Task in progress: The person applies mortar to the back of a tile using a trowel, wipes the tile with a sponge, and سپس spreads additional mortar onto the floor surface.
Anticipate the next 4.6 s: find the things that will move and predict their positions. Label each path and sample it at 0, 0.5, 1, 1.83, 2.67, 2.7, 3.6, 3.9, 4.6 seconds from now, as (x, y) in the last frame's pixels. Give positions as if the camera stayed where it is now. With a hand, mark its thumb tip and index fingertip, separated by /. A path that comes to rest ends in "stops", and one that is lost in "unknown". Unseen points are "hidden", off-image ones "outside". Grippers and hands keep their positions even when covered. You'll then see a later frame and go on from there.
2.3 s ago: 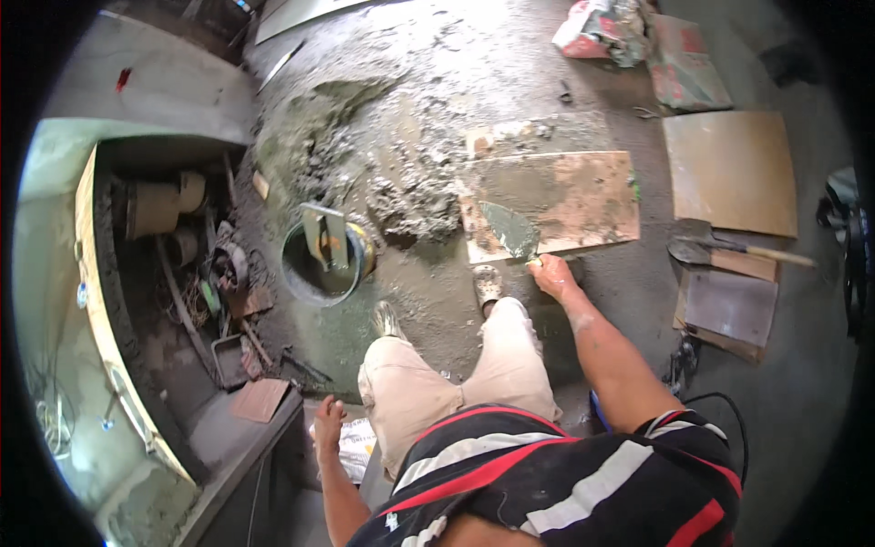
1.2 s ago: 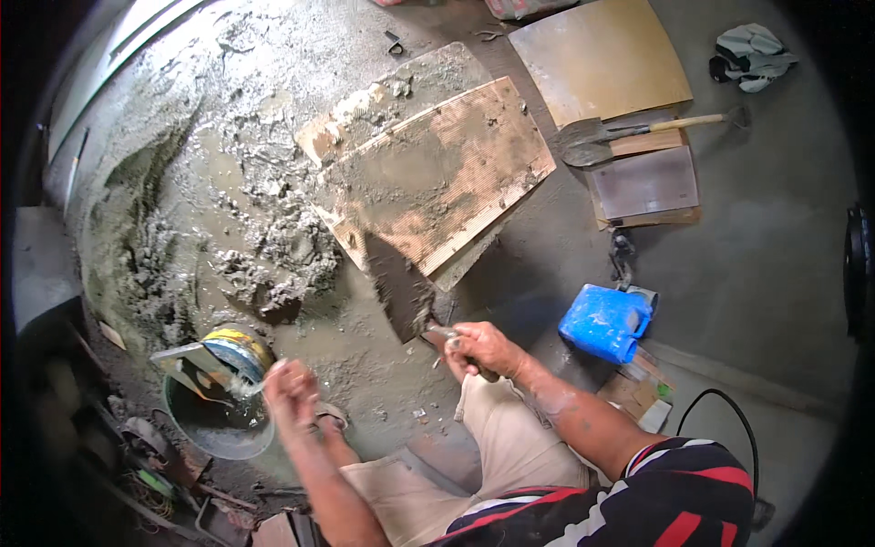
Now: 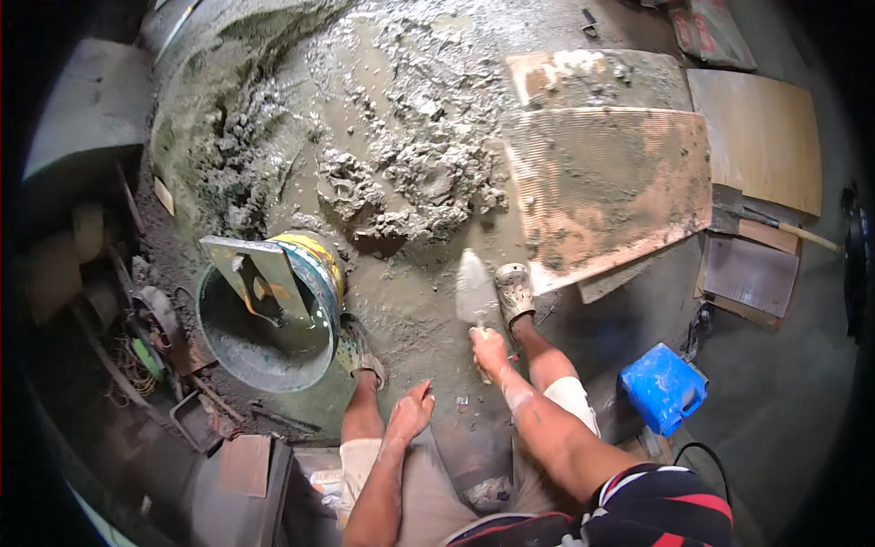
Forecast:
pointed masonry trowel: (477, 304) (426, 253) (404, 206) (383, 202) (375, 239) (371, 237) (341, 190) (408, 215) (398, 219)
left hand: (432, 398)/(427, 383) (429, 383)/(431, 366) (435, 371)/(438, 357) (432, 379)/(434, 365) (427, 382)/(430, 372) (429, 383)/(432, 373) (432, 379)/(436, 370) (433, 385)/(437, 375) (439, 387)/(443, 377)
right hand: (470, 333)/(477, 340) (435, 252)/(436, 251) (410, 253)/(420, 242) (384, 216)/(385, 228) (385, 258)/(397, 258) (382, 251)/(394, 252) (350, 214)/(359, 218) (411, 240)/(417, 248) (423, 235)/(431, 232)

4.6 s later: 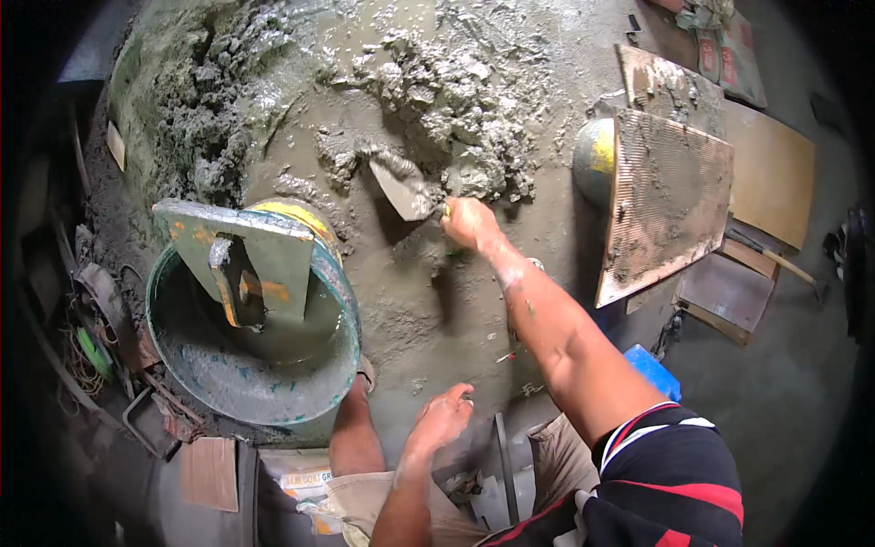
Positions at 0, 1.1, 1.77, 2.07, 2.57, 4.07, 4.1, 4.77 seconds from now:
pointed masonry trowel: (412, 196) (461, 175) (533, 143) (478, 154) (502, 256) (429, 185) (424, 188) (374, 248)
right hand: (442, 219)/(449, 216) (465, 215)/(476, 211) (517, 181)/(525, 182) (475, 192)/(485, 191) (486, 286)/(492, 291) (438, 208)/(447, 211) (434, 211)/(440, 219) (394, 272)/(404, 266)

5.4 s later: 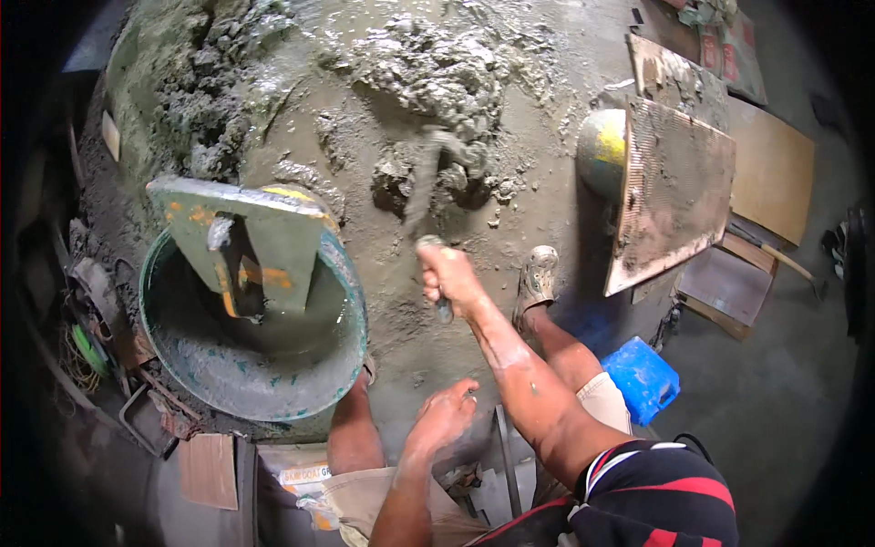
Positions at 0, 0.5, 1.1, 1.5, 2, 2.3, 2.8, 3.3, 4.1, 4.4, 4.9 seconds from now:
pointed masonry trowel: (421, 208) (397, 217) (499, 207) (448, 172) (464, 180) (476, 205) (448, 188) (418, 229) (502, 194) (494, 234) (445, 214)
right hand: (421, 244)/(429, 267) (414, 252)/(420, 257) (483, 228)/(486, 235) (455, 220)/(466, 210) (469, 237)/(474, 222) (497, 236)/(500, 245) (466, 215)/(470, 227) (450, 265)/(461, 268) (489, 218)/(493, 225) (502, 277)/(511, 273) (436, 243)/(442, 252)

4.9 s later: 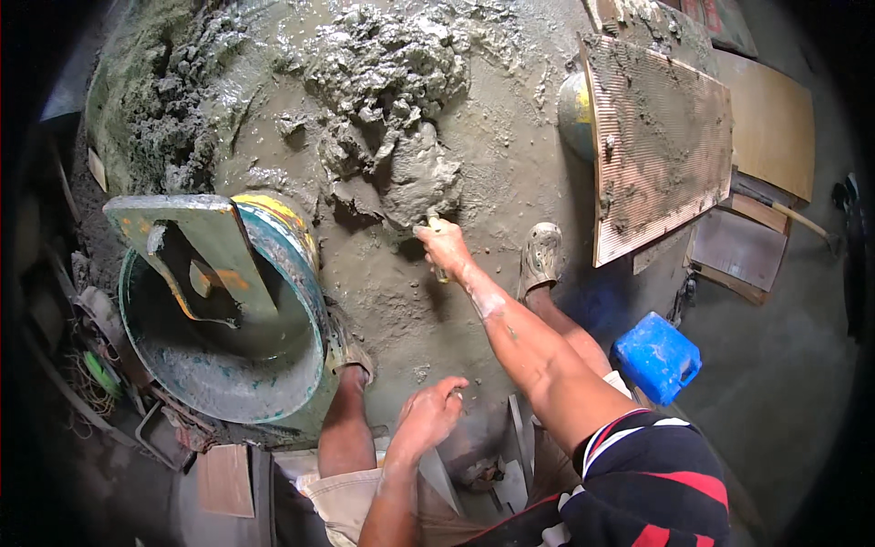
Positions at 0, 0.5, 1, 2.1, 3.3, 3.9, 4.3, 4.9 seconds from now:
pointed masonry trowel: (424, 200) (447, 249) (732, 170) (720, 194) (708, 234) (718, 162) (734, 172) (735, 175)
left hand: (454, 397)/(461, 383) (426, 408)/(434, 393) (328, 525)/(324, 506) outside outside outside outside outside
right hand: (418, 230)/(425, 239) (454, 313)/(465, 314) (722, 222)/(714, 225) (725, 233)/(718, 237) (709, 263)/(698, 271) (728, 198)/(715, 202) (739, 203)/(730, 206) (741, 203)/(733, 206)

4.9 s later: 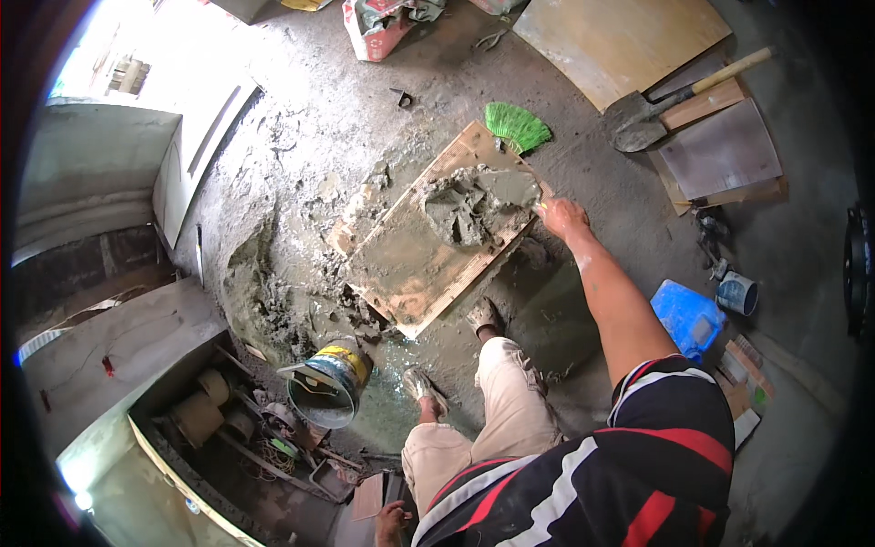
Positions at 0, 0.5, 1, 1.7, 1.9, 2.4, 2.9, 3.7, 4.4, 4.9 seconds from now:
pointed masonry trowel: (518, 193) (485, 195) (507, 179) (491, 207) (491, 242) (550, 233) (610, 302) (506, 261) (529, 239) (529, 238)
left hand: (401, 508)/(404, 502) (389, 500)/(391, 492) (396, 503)/(398, 495) (387, 492)/(390, 484) (396, 488)/(400, 480) (386, 453)/(386, 442) (401, 460)/(400, 454) (516, 408)/(489, 415) (503, 418)/(479, 421) (507, 419)/(483, 421)
right hand: (538, 209)/(549, 208) (505, 210)/(517, 209) (528, 194)/(538, 196) (500, 222)/(501, 243) (499, 255)/(503, 275) (564, 263)/(561, 285) (622, 342)/(605, 348) (525, 268)/(528, 283) (553, 255)/(558, 255) (545, 249)/(546, 266)

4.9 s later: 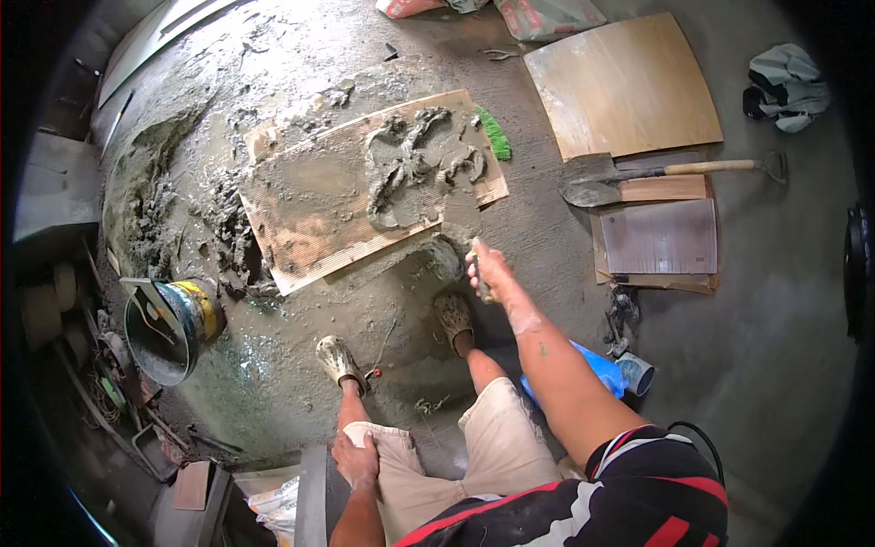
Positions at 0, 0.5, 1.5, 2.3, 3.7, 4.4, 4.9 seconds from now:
pointed masonry trowel: (463, 223) (444, 231) (471, 223) (494, 205) (372, 245) (427, 208) (467, 150)
right hand: (477, 241)/(471, 261) (461, 252)/(455, 273) (491, 241)/(488, 261) (508, 230)/(502, 251) (390, 261)/(392, 286) (457, 222)/(470, 225) (490, 171)/(502, 174)

